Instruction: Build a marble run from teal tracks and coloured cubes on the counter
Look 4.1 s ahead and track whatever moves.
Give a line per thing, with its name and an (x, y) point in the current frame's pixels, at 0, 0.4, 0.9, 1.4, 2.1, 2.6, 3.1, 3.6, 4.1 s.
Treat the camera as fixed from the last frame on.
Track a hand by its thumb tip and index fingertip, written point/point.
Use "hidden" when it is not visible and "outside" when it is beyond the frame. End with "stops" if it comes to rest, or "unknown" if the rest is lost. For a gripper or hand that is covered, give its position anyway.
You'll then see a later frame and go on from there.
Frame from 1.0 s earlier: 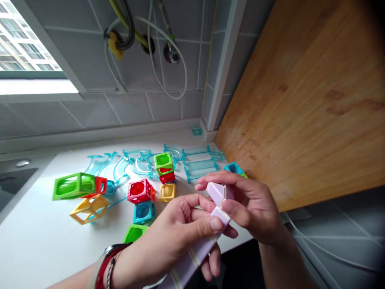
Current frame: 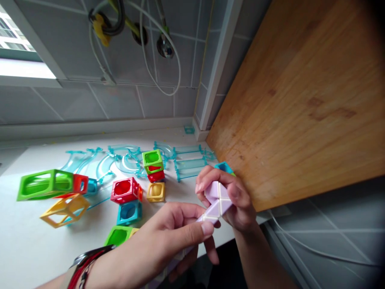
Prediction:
lilac snake twist puzzle: (209, 215) (209, 214) (212, 212) (211, 216) (202, 252) (204, 253) (213, 219) (199, 199) (205, 196)
left hand: (218, 222)/(219, 239) (218, 225)/(212, 247) (218, 220)/(219, 241) (218, 232)/(217, 252) (215, 228)/(224, 288) (215, 220)/(238, 251) (217, 224)/(232, 235) (208, 213)/(209, 189) (196, 217)/(207, 189)
right hand: (230, 187)/(202, 194) (217, 190)/(201, 197) (226, 192)/(201, 192) (224, 197)/(198, 200) (227, 216)/(197, 204) (225, 208)/(205, 209) (233, 194)/(218, 184) (213, 192)/(206, 177) (212, 183)/(213, 190)

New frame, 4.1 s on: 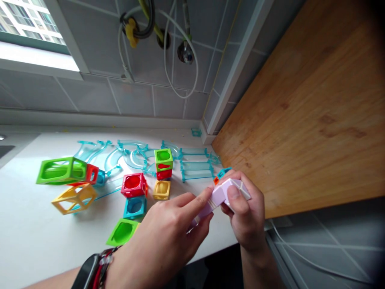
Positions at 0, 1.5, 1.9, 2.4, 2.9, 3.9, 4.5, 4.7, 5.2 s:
lilac snake twist puzzle: (217, 197) (291, 252) (303, 270) outside outside (232, 251) (217, 278) (216, 272) (212, 276)
left hand: (206, 217)/(219, 190) outside/(268, 238) outside/(280, 270) (270, 282)/outside (224, 259)/outside (232, 267)/(217, 274) (232, 276)/outside (227, 273)/outside outside/(193, 287)
right hand: (226, 185)/(224, 193) (349, 275)/(273, 186) (363, 246)/(275, 206) (305, 271)/(249, 257) (257, 233)/(223, 262) (272, 248)/(222, 225) (244, 269)/(217, 246) (243, 276)/(210, 251) outside/(212, 251)

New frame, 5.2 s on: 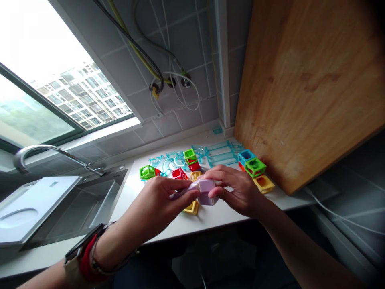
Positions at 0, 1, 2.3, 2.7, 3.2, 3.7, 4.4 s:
lilac snake twist puzzle: (202, 191) (192, 192) (202, 189) (194, 201) (196, 204) (196, 207) (192, 208)
left hand: (201, 194)/(199, 201) (191, 198)/(192, 187) (197, 178)/(194, 164) (191, 180)/(201, 177) (188, 190)/(200, 181) (191, 188)/(193, 176) (195, 194)/(187, 179)
right hand: (209, 195)/(200, 181) (202, 189)/(197, 184) (210, 180)/(207, 156) (198, 198)/(198, 174) (197, 207)/(197, 180) (194, 220)/(195, 182) (199, 207)/(199, 175)

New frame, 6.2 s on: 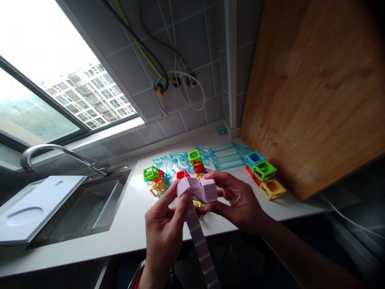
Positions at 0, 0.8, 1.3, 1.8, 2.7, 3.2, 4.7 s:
lilac snake twist puzzle: (193, 213) (191, 213) (198, 205) (200, 203) (191, 210) (192, 211) (187, 215)
left hand: (190, 195)/(186, 181) (188, 198)/(188, 181) (193, 205)/(181, 185) (196, 204)/(185, 185) (187, 206)/(188, 189) (192, 211)/(194, 184) (193, 211)/(201, 199)
right hand: (204, 211)/(206, 180) (206, 222)/(206, 187) (199, 220)/(209, 190) (199, 216)/(212, 191) (206, 245)/(209, 194) (207, 239)/(201, 184) (204, 210)/(196, 200)

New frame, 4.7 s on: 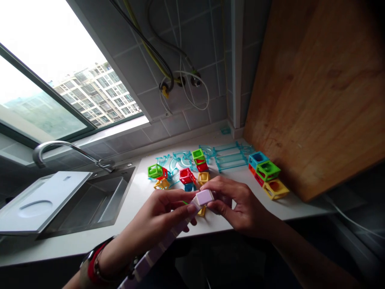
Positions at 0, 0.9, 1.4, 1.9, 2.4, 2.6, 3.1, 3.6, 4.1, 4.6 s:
lilac snake twist puzzle: (191, 210) (196, 193) (197, 196) (200, 199) (199, 201) (201, 202) (201, 208) (201, 210) (207, 204) (211, 208)
left hand: (197, 207)/(205, 196) (189, 206)/(189, 187) (197, 210)/(188, 195) (205, 207)/(198, 187) (206, 205)/(199, 184) (204, 200)/(201, 184) (204, 195)/(205, 182) (209, 201)/(205, 189) (216, 212)/(209, 201) (204, 226)/(215, 217)
right hand: (208, 206)/(200, 196) (204, 216)/(203, 181) (202, 215)/(204, 180) (220, 204)/(208, 172) (219, 201)/(209, 178) (216, 211)/(214, 179) (210, 208)/(213, 181) (208, 216)/(206, 179) (217, 203)/(211, 190) (221, 227)/(217, 194)

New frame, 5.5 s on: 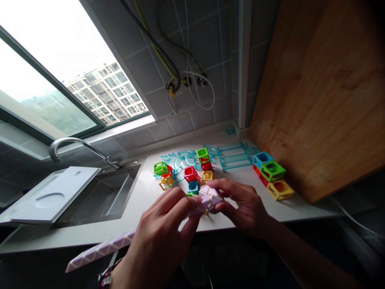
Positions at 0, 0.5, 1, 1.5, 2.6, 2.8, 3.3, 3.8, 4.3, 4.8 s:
lilac snake twist puzzle: (202, 205) (204, 207) (213, 213) (204, 214) (207, 202) (208, 199) (201, 199) (199, 191) (195, 208) (199, 206)
left hand: (198, 210)/(203, 205) (211, 218)/(207, 213) (220, 217)/(218, 215) (203, 199)/(208, 199) (202, 210)/(205, 190) (205, 212)/(203, 187) (198, 199)/(184, 172) (194, 206)/(178, 178) (185, 213)/(174, 195) (194, 220)/(182, 186)
right hand: (214, 208)/(208, 185) (220, 218)/(216, 188) (232, 206)/(217, 192) (233, 204)/(212, 176) (224, 221)/(221, 189) (223, 219)/(218, 179) (204, 222)/(198, 185) (202, 211)/(198, 184) (202, 246)/(192, 206) (206, 232)/(196, 217)

